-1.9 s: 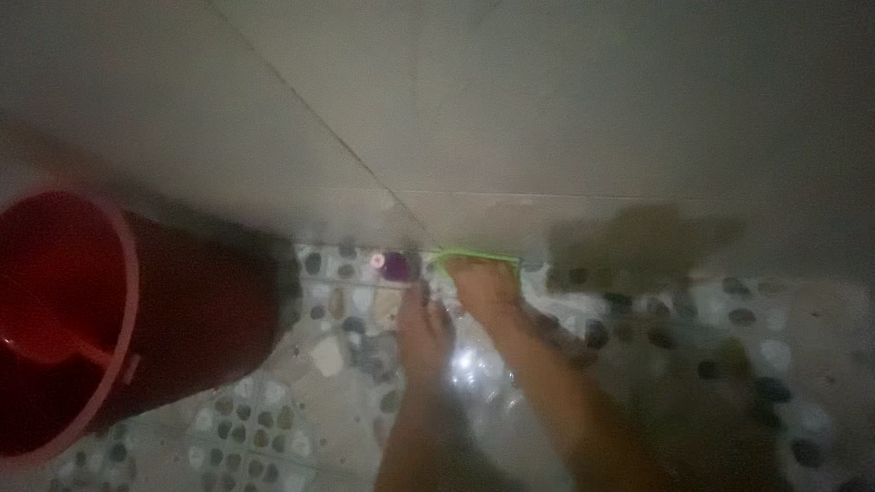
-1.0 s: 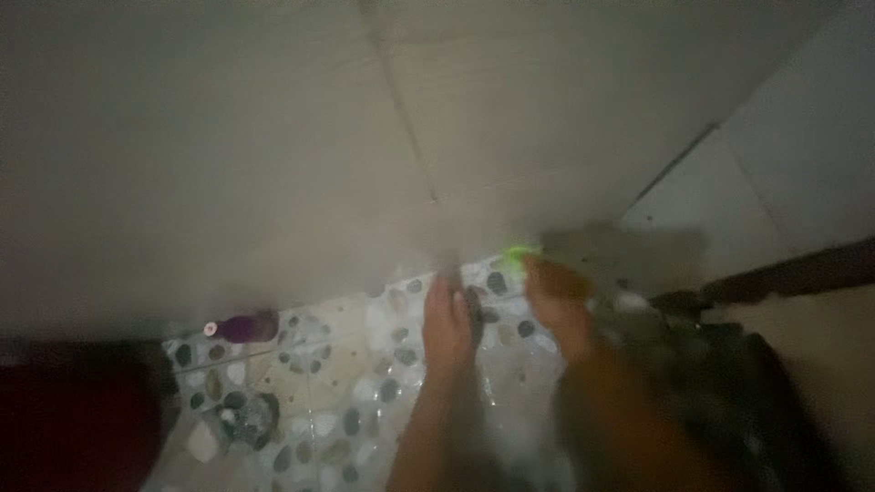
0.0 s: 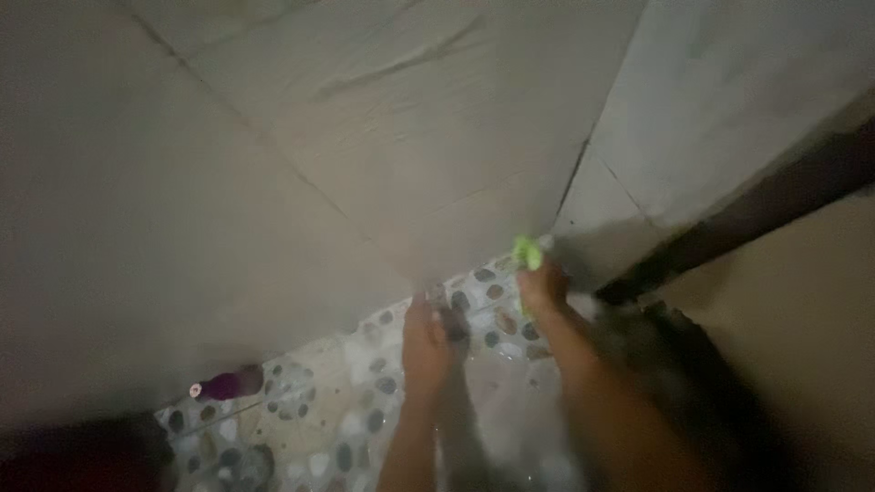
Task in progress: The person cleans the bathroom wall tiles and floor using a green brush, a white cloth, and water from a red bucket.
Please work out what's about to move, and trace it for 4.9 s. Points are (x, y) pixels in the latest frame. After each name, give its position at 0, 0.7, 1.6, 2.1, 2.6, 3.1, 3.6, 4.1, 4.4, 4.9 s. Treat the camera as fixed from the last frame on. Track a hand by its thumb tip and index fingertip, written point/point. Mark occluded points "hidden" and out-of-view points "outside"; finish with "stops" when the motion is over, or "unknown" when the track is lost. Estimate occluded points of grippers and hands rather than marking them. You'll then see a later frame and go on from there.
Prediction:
green scrub brush: (529, 260) (536, 286) (584, 289) (600, 280) (631, 312) (631, 335) (621, 342) (609, 348) (596, 339) (638, 360)
left hand: (435, 316)/(423, 295) (490, 306)/(476, 279) (537, 287)/(524, 257) (548, 275)/(543, 267) (602, 293)/(607, 284) (605, 307)/(618, 298) (582, 321)/(597, 303) (576, 324)/(600, 317) (576, 329)/(602, 318) unknown
right hand: (523, 269)/(533, 266) (542, 320)/(557, 292) (582, 331)/(585, 304) (579, 318)/(588, 300) (598, 322)/(606, 316) (610, 351)/(631, 345) (603, 353)/(626, 346) (567, 358)/(611, 345) (554, 372)/(578, 341) (589, 369)/(629, 351)

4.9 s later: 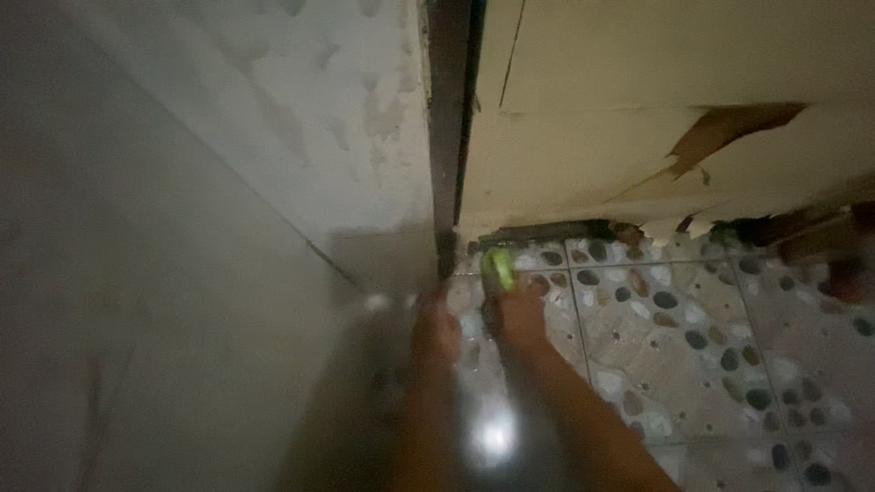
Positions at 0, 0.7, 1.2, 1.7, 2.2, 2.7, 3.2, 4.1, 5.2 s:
green scrub brush: (500, 269) (562, 257) (473, 279) (477, 252) (494, 249) (440, 264) (572, 242) (548, 255) (675, 243)
right hand: (492, 319)/(489, 272) (552, 296)/(554, 280) (469, 304)/(465, 289) (479, 269)/(496, 272) (492, 278)/(501, 281) (438, 294)/(445, 296) (551, 267)/(564, 268) (544, 281)/(539, 268) (658, 263)/(664, 256)

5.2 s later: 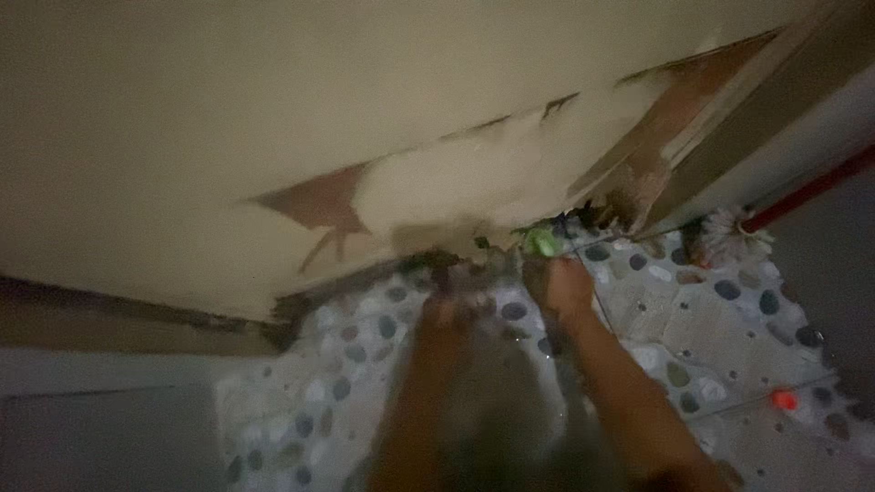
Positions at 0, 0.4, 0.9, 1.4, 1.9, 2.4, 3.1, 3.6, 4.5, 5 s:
green scrub brush: (541, 245) (502, 273) (572, 257) (585, 228) (645, 236) (579, 240) (583, 245) (581, 246) (526, 270) (359, 307)
left hand: (455, 317)/(448, 293) (453, 318)/(447, 295) (481, 315)/(474, 292) (494, 309)/(486, 286) (502, 308)/(494, 287) (466, 317)/(457, 301) (465, 328)/(450, 303) (469, 338)/(459, 317) (394, 347)/(379, 320) (319, 374)/(294, 343)
right hand: (526, 271)/(535, 260) (497, 300)/(500, 297) (558, 294)/(573, 293) (576, 261)/(588, 262) (628, 262)/(638, 254) (565, 271)/(571, 263) (572, 275)/(584, 279) (574, 280)/(581, 284) (521, 296)/(545, 265) (364, 341)/(377, 311)

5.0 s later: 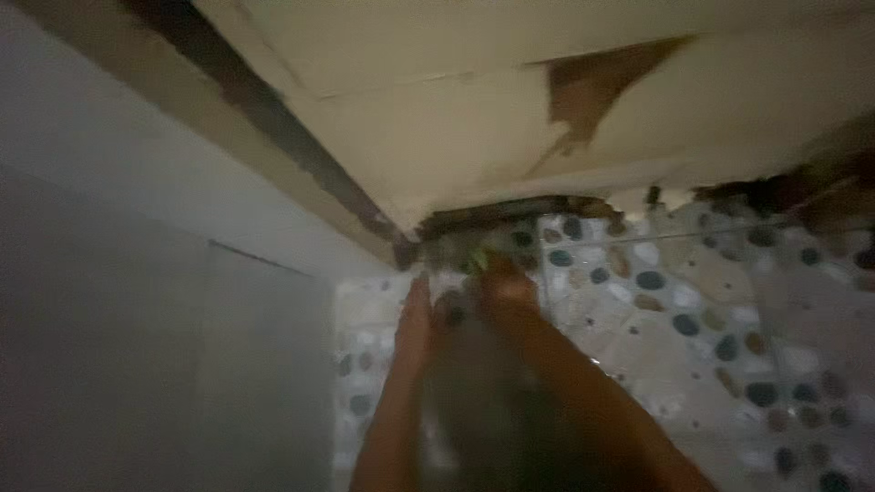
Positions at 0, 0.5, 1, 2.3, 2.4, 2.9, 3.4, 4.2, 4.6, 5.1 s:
green scrub brush: (480, 260) (415, 241) (423, 287) (436, 292) (422, 293) (487, 300) (735, 279) (768, 226) (815, 261) (828, 235)
left hand: (441, 310)/(422, 276) (381, 314)/(364, 282) (431, 319)/(410, 285) (423, 311)/(418, 298) (417, 327)/(405, 300) (483, 334)/(471, 310) (641, 311)/(632, 283) (688, 290)/(680, 267) (718, 304)/(710, 280) (724, 302)/(714, 278)
right hand: (479, 293)/(496, 268) (417, 268)/(436, 245) (426, 318)/(443, 295) (434, 333)/(448, 308) (414, 337)/(427, 311) (482, 338)/(496, 315) (724, 305)/(748, 296) (751, 246)/(781, 239) (793, 280)/(824, 273) (824, 260)/(841, 260)

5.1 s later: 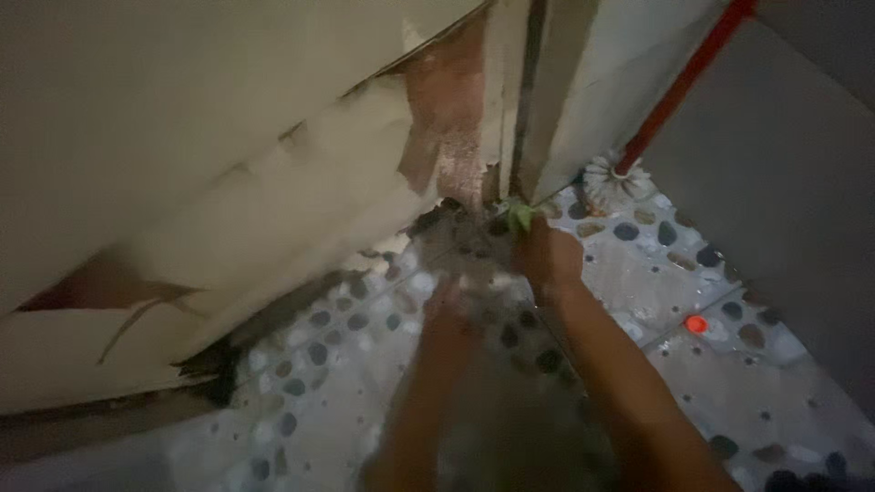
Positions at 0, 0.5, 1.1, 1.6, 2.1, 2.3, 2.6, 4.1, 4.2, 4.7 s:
green scrub brush: (517, 216) (551, 219) (539, 242) (581, 261) (435, 330) (374, 374) (379, 357) (157, 489) (164, 483) (327, 360)
left hand: (469, 311)/(460, 290) (510, 304)/(501, 284) (496, 307)/(486, 284) (441, 378)/(409, 326) (359, 419)/(342, 387) (328, 428)/(326, 408) (298, 443)/(300, 422) outside outside (251, 468)/(240, 446)
right hand: (522, 240)/(537, 230) (531, 253)/(561, 231) (528, 267)/(551, 252) (566, 285)/(596, 274) (429, 362)/(450, 330) (385, 410)/(397, 368) (383, 398)/(397, 344) outside/(173, 475) outside/(181, 471) (332, 386)/(343, 352)

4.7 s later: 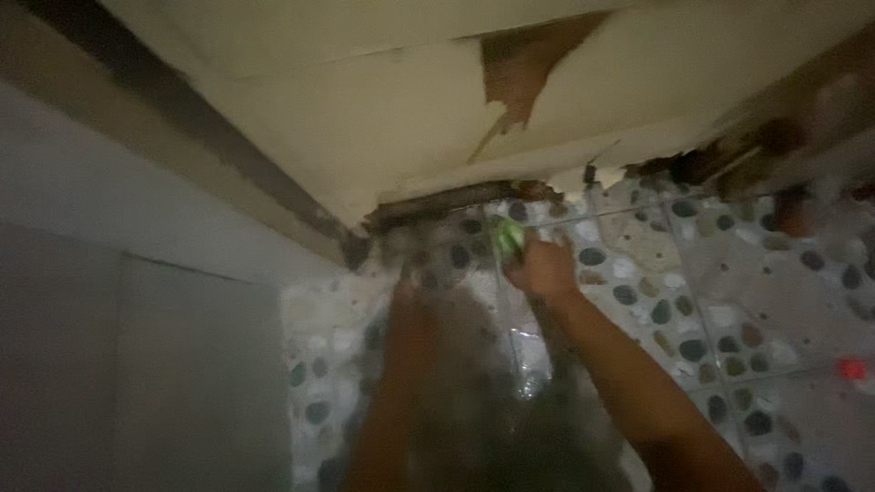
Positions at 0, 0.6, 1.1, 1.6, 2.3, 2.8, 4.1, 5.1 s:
green scrub brush: (510, 239) (629, 227) (446, 212) (383, 224) (504, 226) (645, 201) (631, 260) outside
left hand: (421, 298)/(404, 280) (518, 264)/(500, 243) (427, 267)/(410, 250) (390, 271)/(374, 255) (472, 261)/(456, 241) (554, 257)/(536, 235) (599, 253)/(592, 259) outside
right hand: (508, 262)/(524, 239) (612, 246)/(650, 236) (444, 246)/(472, 218) (386, 252)/(406, 224) (510, 258)/(522, 227) (632, 217)/(661, 205) (626, 275)/(631, 274) outside

